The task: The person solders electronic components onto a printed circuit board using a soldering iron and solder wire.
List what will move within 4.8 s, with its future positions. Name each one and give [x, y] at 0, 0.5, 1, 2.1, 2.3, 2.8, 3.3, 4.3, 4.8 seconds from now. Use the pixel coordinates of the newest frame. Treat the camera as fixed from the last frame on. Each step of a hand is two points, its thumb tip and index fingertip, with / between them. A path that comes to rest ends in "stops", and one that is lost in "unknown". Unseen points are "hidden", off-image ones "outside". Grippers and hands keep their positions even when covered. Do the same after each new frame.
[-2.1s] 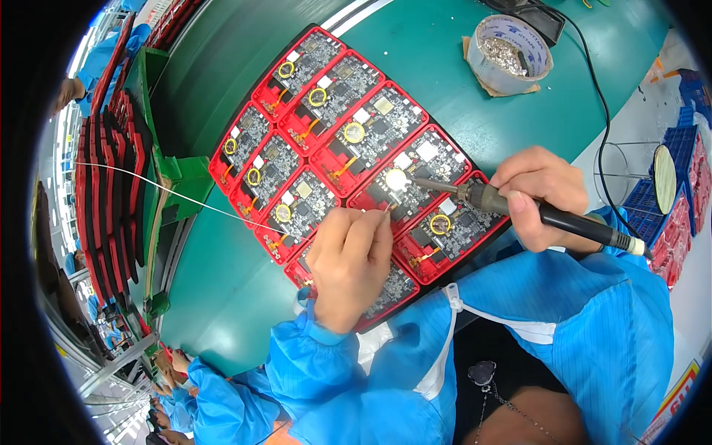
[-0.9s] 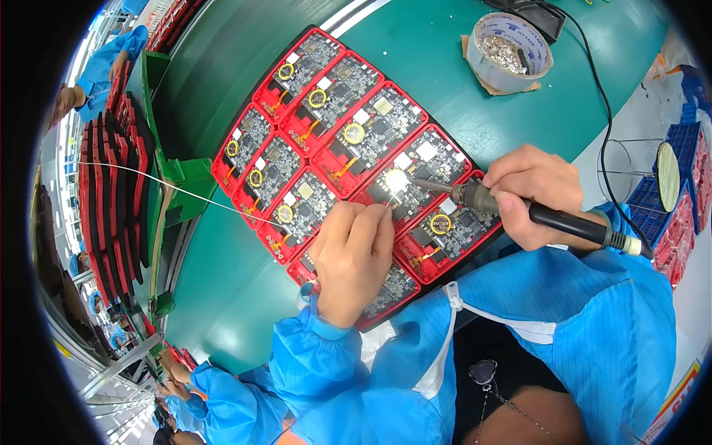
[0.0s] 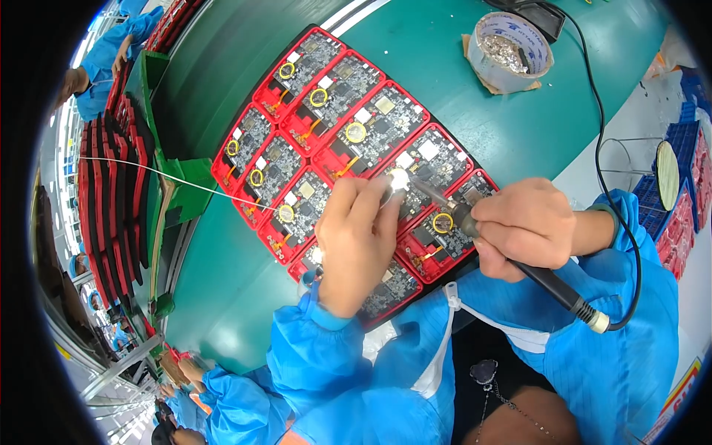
soldering iron with black handle: [504, 251] [505, 252] [508, 246] [525, 223] [521, 222] [522, 223] [506, 256] [546, 246] [570, 258]
thin silver solder wire: [225, 196] [224, 192] [223, 185] [230, 235] [230, 219] [229, 205] [227, 193] [251, 288] [243, 328]
left hand: [393, 195]/[387, 181] [393, 191]/[389, 171] [389, 188]/[388, 169] [387, 235]/[386, 226] [389, 231]/[388, 222] [389, 218]/[386, 205] [390, 202]/[386, 186] [441, 282]/[442, 276] [417, 297]/[419, 293]
right hand: [480, 238]/[483, 228] [477, 235]/[489, 235] [477, 229]/[484, 223] [495, 211]/[499, 206] [491, 209]/[496, 203] [487, 209]/[493, 204] [476, 240]/[477, 230] [506, 235]/[510, 229] [559, 244]/[556, 244]

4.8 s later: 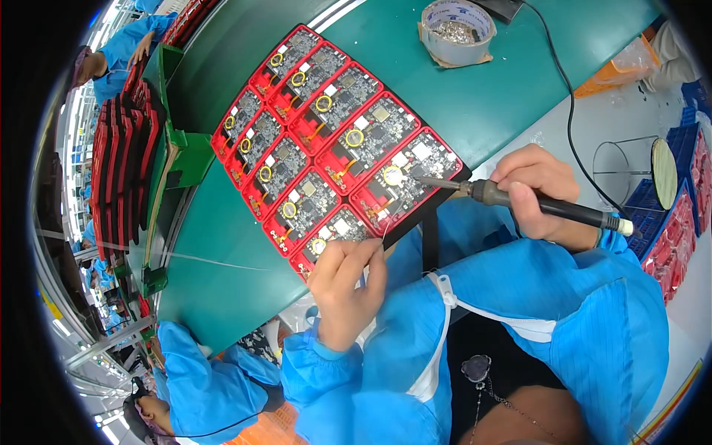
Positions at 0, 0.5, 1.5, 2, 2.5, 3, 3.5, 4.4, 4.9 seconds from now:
soldering iron with black handle: [523, 200] [512, 202] [508, 205] [506, 221] [493, 240] [512, 211] [508, 210] [507, 215] [499, 215]
thin silver solder wire: [211, 261] [216, 253] [216, 249] [221, 222] [223, 215] [222, 225] [219, 230] [216, 232] [220, 220]
left hand: [375, 252]/[375, 244] [376, 242]/[375, 235] [376, 236]/[374, 229] [383, 222]/[382, 215] [384, 219]/[383, 213] [380, 229]/[380, 220] [383, 227]/[382, 218] [382, 227]/[382, 217] [385, 217]/[385, 212]
right hand: [507, 185]/[505, 186] [489, 189]/[488, 186] [484, 195]/[485, 190] [477, 211]/[476, 200] [459, 230]/[460, 218] [489, 203]/[491, 197] [481, 199]/[482, 193] [481, 207]/[481, 199] [475, 207]/[474, 199]

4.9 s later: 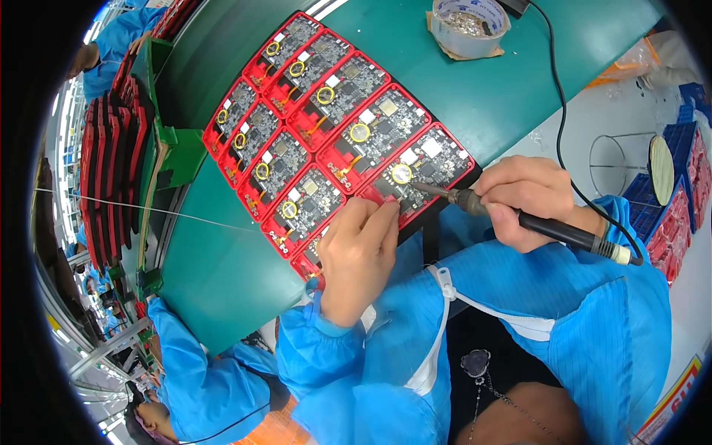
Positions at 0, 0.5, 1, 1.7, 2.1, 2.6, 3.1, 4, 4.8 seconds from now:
soldering iron with black handle: [516, 217] [513, 223] [521, 205] [467, 223] [430, 228] [428, 229] [428, 240] [420, 266] [410, 259]
thin silver solder wire: [214, 222] [217, 210] [217, 196] [209, 312] [223, 298] [229, 298] [223, 283] stops
left hand: [392, 215]/[392, 210] [392, 207]/[392, 197] [390, 196]/[395, 183] [313, 288]/[306, 283] [327, 286]/[324, 276] [327, 285]/[327, 273] [328, 275]/[329, 261] [325, 280]/[323, 262] [328, 271]/[316, 257]
right hand: [492, 207]/[490, 199] [484, 212]/[485, 203] [498, 198]/[496, 191] [455, 209]/[450, 211] [412, 218]/[416, 221] [411, 222]/[412, 222] [404, 235]/[408, 232] [392, 263]/[392, 252] [385, 257]/[390, 245]

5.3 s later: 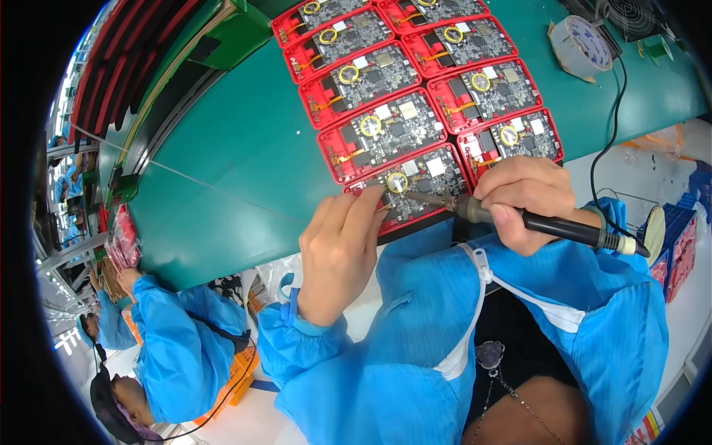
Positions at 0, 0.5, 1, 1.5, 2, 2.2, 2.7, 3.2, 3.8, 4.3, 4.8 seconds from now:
soldering iron with black handle: [517, 218] [516, 222] [513, 222] [539, 209] [528, 202] [528, 202] [530, 206] [536, 204] [541, 193] [539, 152] [518, 142]
thin silver solder wire: [222, 194] [223, 182] [222, 166] [206, 208] [227, 200] [231, 207] [225, 203] [226, 200] [215, 217] [205, 151] [211, 147]
left hand: [375, 216]/[375, 192] [380, 211]/[383, 188] [383, 211]/[392, 188] [339, 212]/[343, 200] [375, 219]/[371, 212] [380, 219]/[379, 211] [390, 217]/[387, 209] [394, 212]/[391, 202] [356, 207]/[359, 197] [362, 168]/[365, 156] [361, 160]/[365, 138]
right hand: [491, 210]/[490, 201] [490, 216]/[488, 203] [489, 214]/[488, 204] [533, 206]/[527, 193] [512, 191]/[509, 190] [510, 190]/[508, 190] [506, 196]/[507, 193] [508, 189]/[508, 190] [520, 178]/[518, 181] [518, 134]/[515, 133] [498, 126]/[497, 129]

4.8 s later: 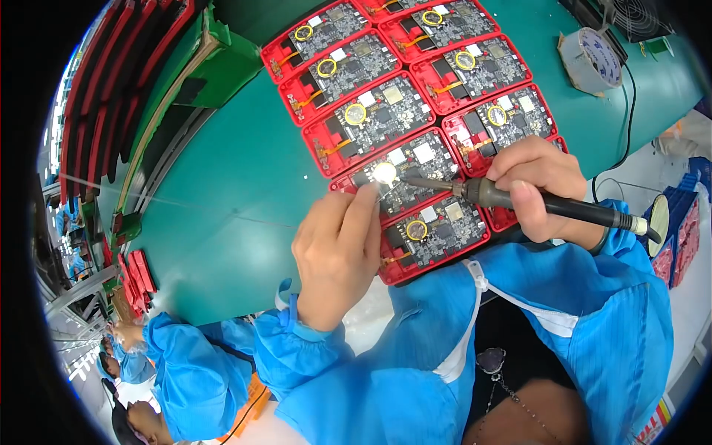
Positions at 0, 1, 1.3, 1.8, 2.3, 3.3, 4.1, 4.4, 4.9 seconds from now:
soldering iron with black handle: [525, 199] [558, 187] [547, 190] [535, 196] [534, 196] [523, 209] [521, 218] [534, 222] [525, 228]
thin silver solder wire: [217, 214] [220, 178] [208, 200] [215, 207] [217, 200] [215, 175] [212, 183] [201, 216] [200, 245]
left hand: [369, 210]/[372, 191] [390, 190]/[397, 162] [376, 200]/[371, 179] [373, 213]/[373, 205] [379, 208]/[379, 199] [376, 192]/[380, 170] [371, 192]/[375, 173] [361, 207]/[371, 182] [361, 232]/[356, 212]
right hand: [506, 183]/[505, 184] [561, 168]/[549, 169] [532, 175]/[527, 174] [508, 183]/[510, 181] [512, 186]/[509, 181] [497, 197]/[497, 190] [493, 206]/[494, 200] [519, 205]/[515, 202] [496, 218]/[499, 211]

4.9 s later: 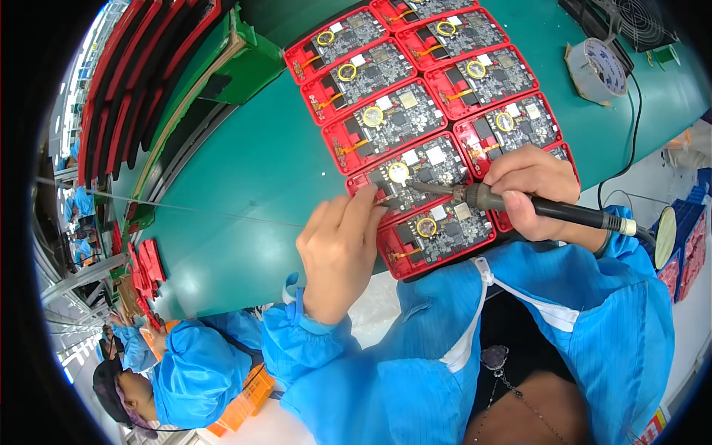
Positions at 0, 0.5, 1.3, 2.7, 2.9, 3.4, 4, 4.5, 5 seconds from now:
soldering iron with black handle: [523, 204] [514, 206] [512, 214] [517, 154] [513, 80] [512, 87] [538, 91] [532, 94] [506, 103]
thin silver solder wire: [225, 215] [225, 197] [228, 190] [235, 116] [207, 153] [209, 153] [221, 119] [218, 127] [215, 193]
left hand: [376, 212]/[372, 191] [380, 211]/[378, 185] [381, 204]/[379, 178] [425, 160]/[411, 135] [336, 142]/[336, 124] [343, 167]/[341, 141] [366, 140]/[372, 117] [363, 140]/[368, 111] [342, 183]/[335, 184]
right hand: [497, 194]/[500, 189] [489, 196]/[492, 191] [490, 210]/[489, 198] [467, 145]/[446, 118] [461, 82]/[451, 57] [489, 74]/[488, 82] [539, 71]/[527, 85] [531, 75]/[519, 87] [482, 97]/[479, 100]

